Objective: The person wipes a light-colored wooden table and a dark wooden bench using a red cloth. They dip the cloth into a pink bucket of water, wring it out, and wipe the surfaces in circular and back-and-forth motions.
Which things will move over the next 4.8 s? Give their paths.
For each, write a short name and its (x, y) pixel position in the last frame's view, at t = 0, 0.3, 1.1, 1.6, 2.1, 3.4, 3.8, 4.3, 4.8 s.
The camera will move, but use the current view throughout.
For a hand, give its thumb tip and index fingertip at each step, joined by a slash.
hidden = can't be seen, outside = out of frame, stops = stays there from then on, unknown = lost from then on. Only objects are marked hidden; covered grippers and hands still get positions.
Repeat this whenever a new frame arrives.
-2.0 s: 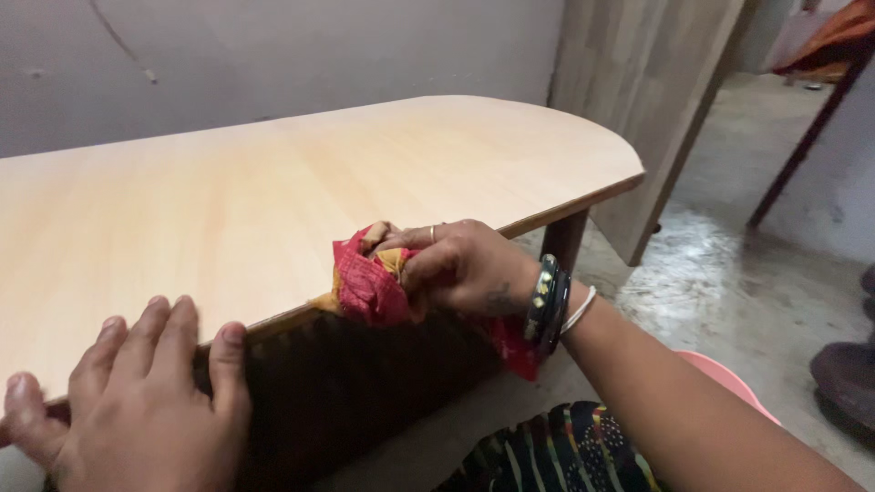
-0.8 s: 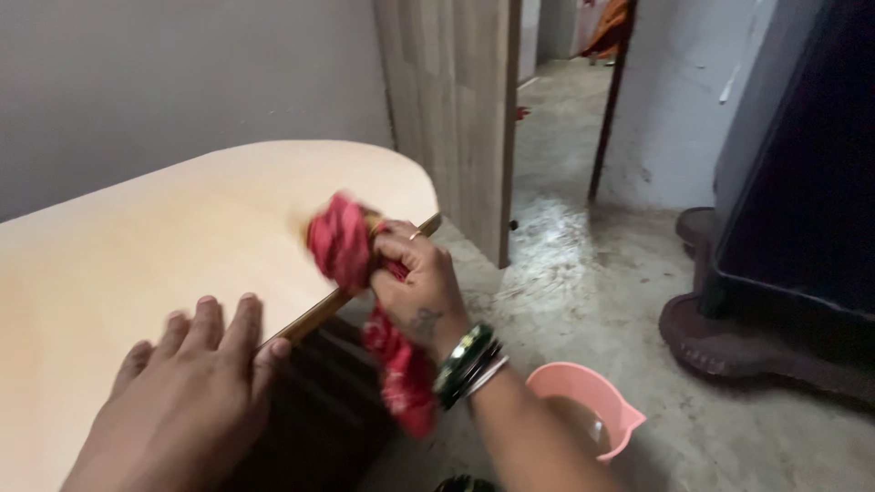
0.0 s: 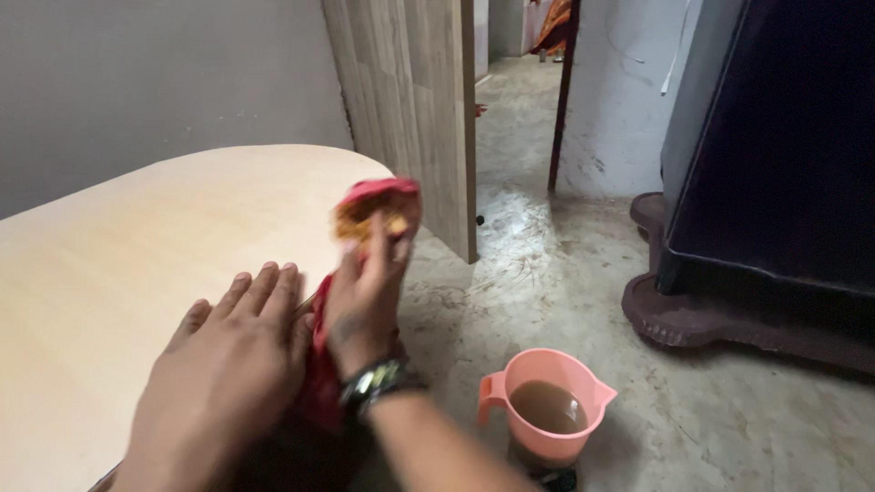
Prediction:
red and yellow cloth: (369, 232) (193, 323) outside outside outside outside outside outside outside
left hand: (297, 321)/(286, 272) (166, 430)/(144, 352) outside outside outside unknown
right hand: (351, 245)/(379, 215) (163, 370)/(164, 326) outside outside unknown

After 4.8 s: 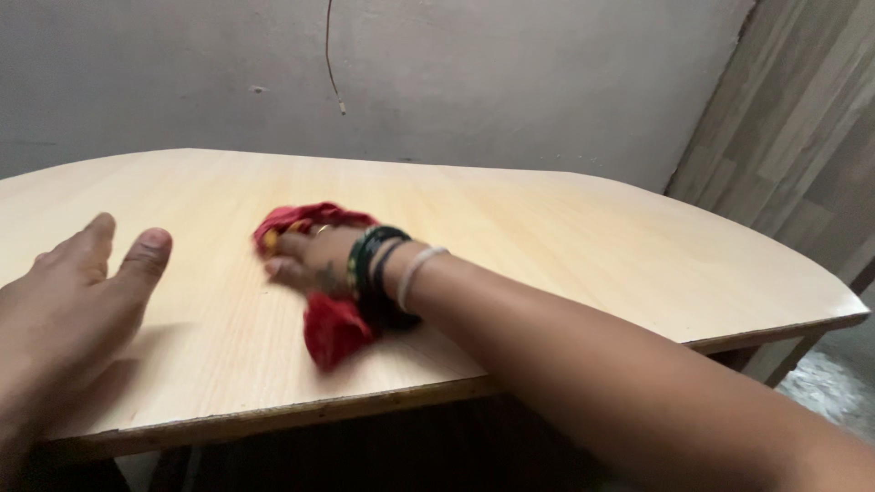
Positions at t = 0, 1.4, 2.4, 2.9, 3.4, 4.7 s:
red and yellow cloth: (317, 253) (284, 280) (498, 269) (613, 268) (599, 283) (756, 283)
left hand: (159, 248)/(89, 234) (189, 276)/(120, 242) (437, 284)/(399, 255) (456, 301)/(423, 276) (615, 319)/(567, 273) (747, 349)/(695, 303)
right hand: (263, 271)/(274, 245) (214, 310)/(202, 287) (458, 282)/(436, 265) (580, 273)/(571, 256) (577, 283)/(557, 261) (729, 275)/(710, 260)

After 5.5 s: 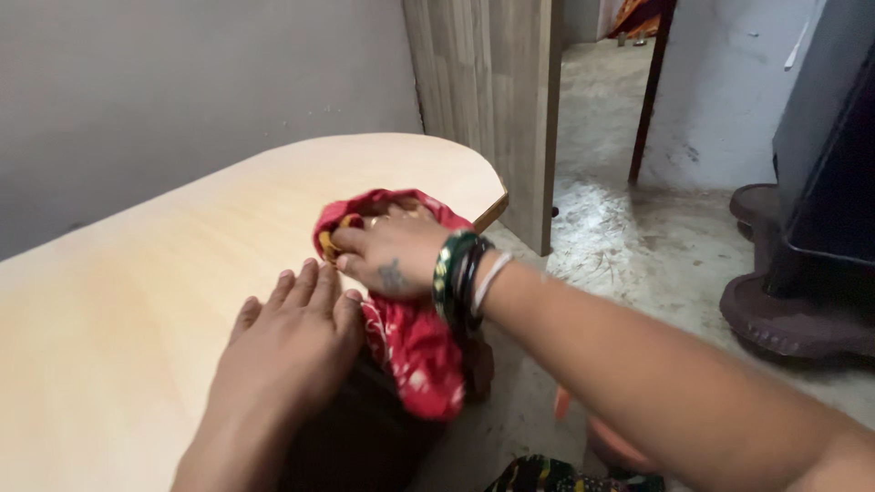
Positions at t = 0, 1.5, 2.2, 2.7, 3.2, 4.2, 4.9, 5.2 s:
red and yellow cloth: (390, 260) (230, 241) (92, 380) outside outside outside outside outside
left hand: (346, 304)/(322, 265) (90, 394)/(58, 368) outside outside outside unknown
right hand: (346, 261)/(339, 241) (162, 271)/(172, 242) (25, 434)/(37, 392) outside outside outside outside outside

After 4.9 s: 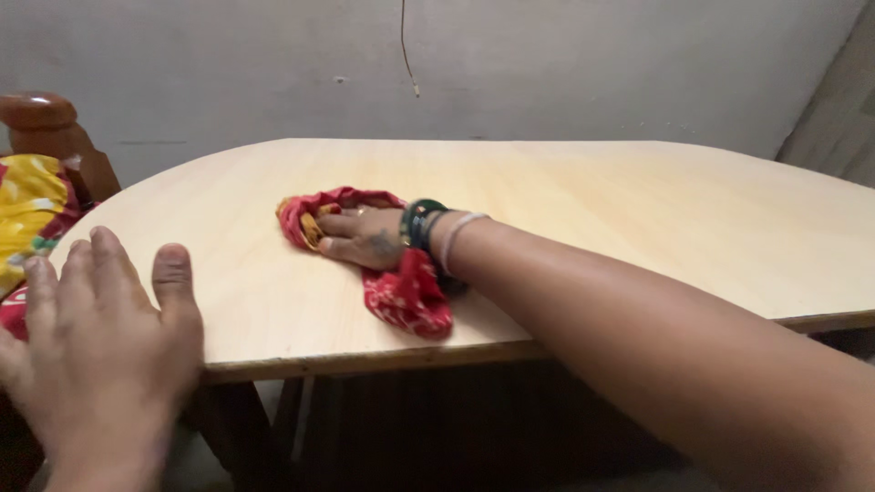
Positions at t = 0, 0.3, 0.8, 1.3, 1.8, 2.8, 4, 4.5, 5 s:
red and yellow cloth: (358, 243) (284, 223) (195, 298) (396, 250) (301, 241) (488, 222) (623, 258) (559, 211) (624, 280)
left hand: (170, 263)/(90, 233) (203, 245)/(94, 216) outside (290, 253)/(243, 221) (327, 197)/(235, 164) (526, 231)/(482, 183) (594, 246)/(535, 212) (631, 238)/(568, 193) (583, 207)/(520, 183)
right hand: (319, 246)/(316, 220) (226, 239)/(226, 215) (130, 371)/(87, 325) (374, 259)/(364, 232) (260, 259)/(263, 239) (459, 243)/(443, 220) (602, 267)/(569, 246) (534, 219)/(528, 202) (582, 304)/(550, 283)

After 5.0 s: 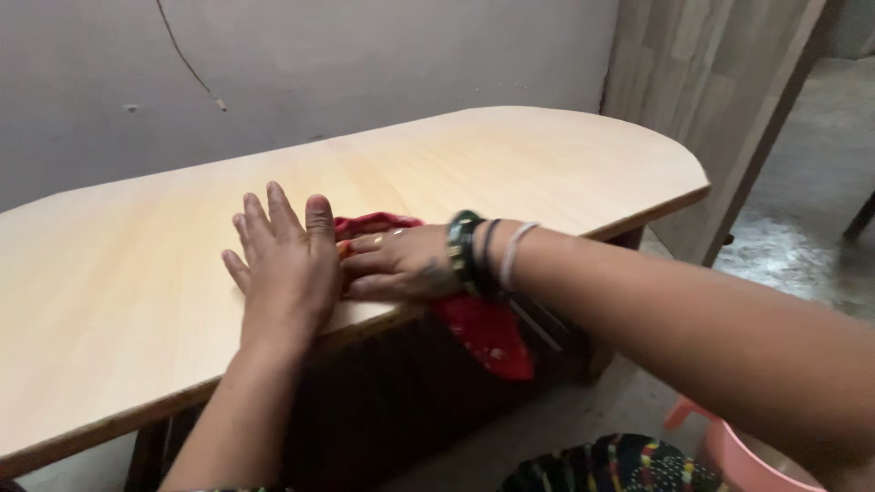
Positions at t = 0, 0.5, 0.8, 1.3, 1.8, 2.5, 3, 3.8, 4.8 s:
red and yellow cloth: (399, 257) (495, 188) (446, 178) (478, 231) (586, 177) (474, 254) (468, 202) (354, 275) (245, 312)
left hand: (320, 199)/(270, 186) (459, 227)/(410, 192) (470, 219)/(408, 173) (460, 197)/(413, 142) (587, 226)/(549, 185) (489, 181)/(446, 159) (361, 250)/(308, 203) (281, 238)/(257, 217) (113, 224)/(106, 225)
right hand: (355, 294)/(338, 278) (472, 199)/(467, 181) (414, 192)/(406, 177) (429, 258)/(405, 247) (573, 182)/(562, 166) (445, 266)/(420, 255) (437, 221)/(433, 191) (322, 309)/(308, 282) (165, 361)/(158, 342)

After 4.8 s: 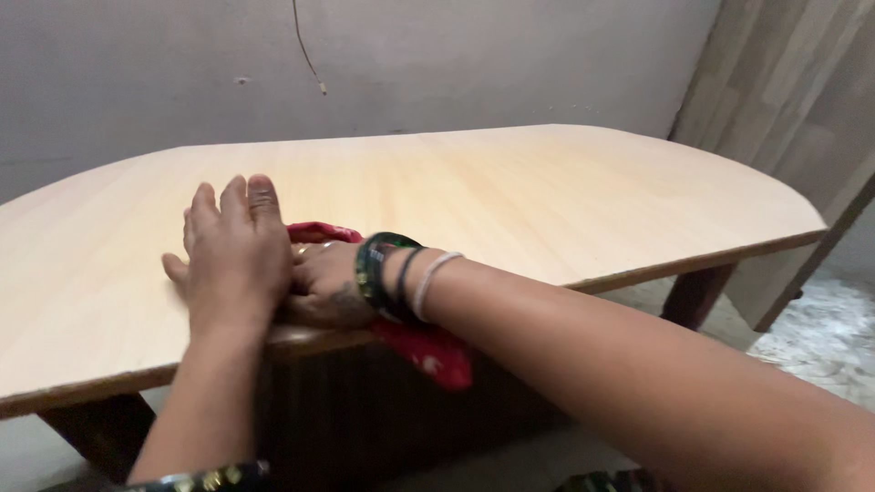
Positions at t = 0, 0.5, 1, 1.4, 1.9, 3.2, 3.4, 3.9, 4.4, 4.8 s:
red and yellow cloth: (342, 280) (420, 236) (282, 250) (313, 282) (420, 222) (447, 219) (423, 204) (313, 246) (431, 260) (481, 198)
left hand: (258, 177)/(238, 180) (321, 222)/(281, 217) (304, 171)/(239, 150) (162, 162)/(186, 177) (316, 242)/(260, 218) (306, 241)/(238, 215) (319, 234)/(248, 204) (287, 203)/(212, 195) (305, 252)/(270, 246) (444, 233)/(411, 198)
right hand: (273, 314)/(261, 295) (406, 250)/(397, 231) (251, 268)/(249, 245) (243, 321)/(225, 298) (397, 237)/(393, 216) (433, 235)/(426, 215) (401, 214)/(400, 199) (263, 289)/(246, 259) (424, 289)/(408, 270) (464, 212)/(460, 193)

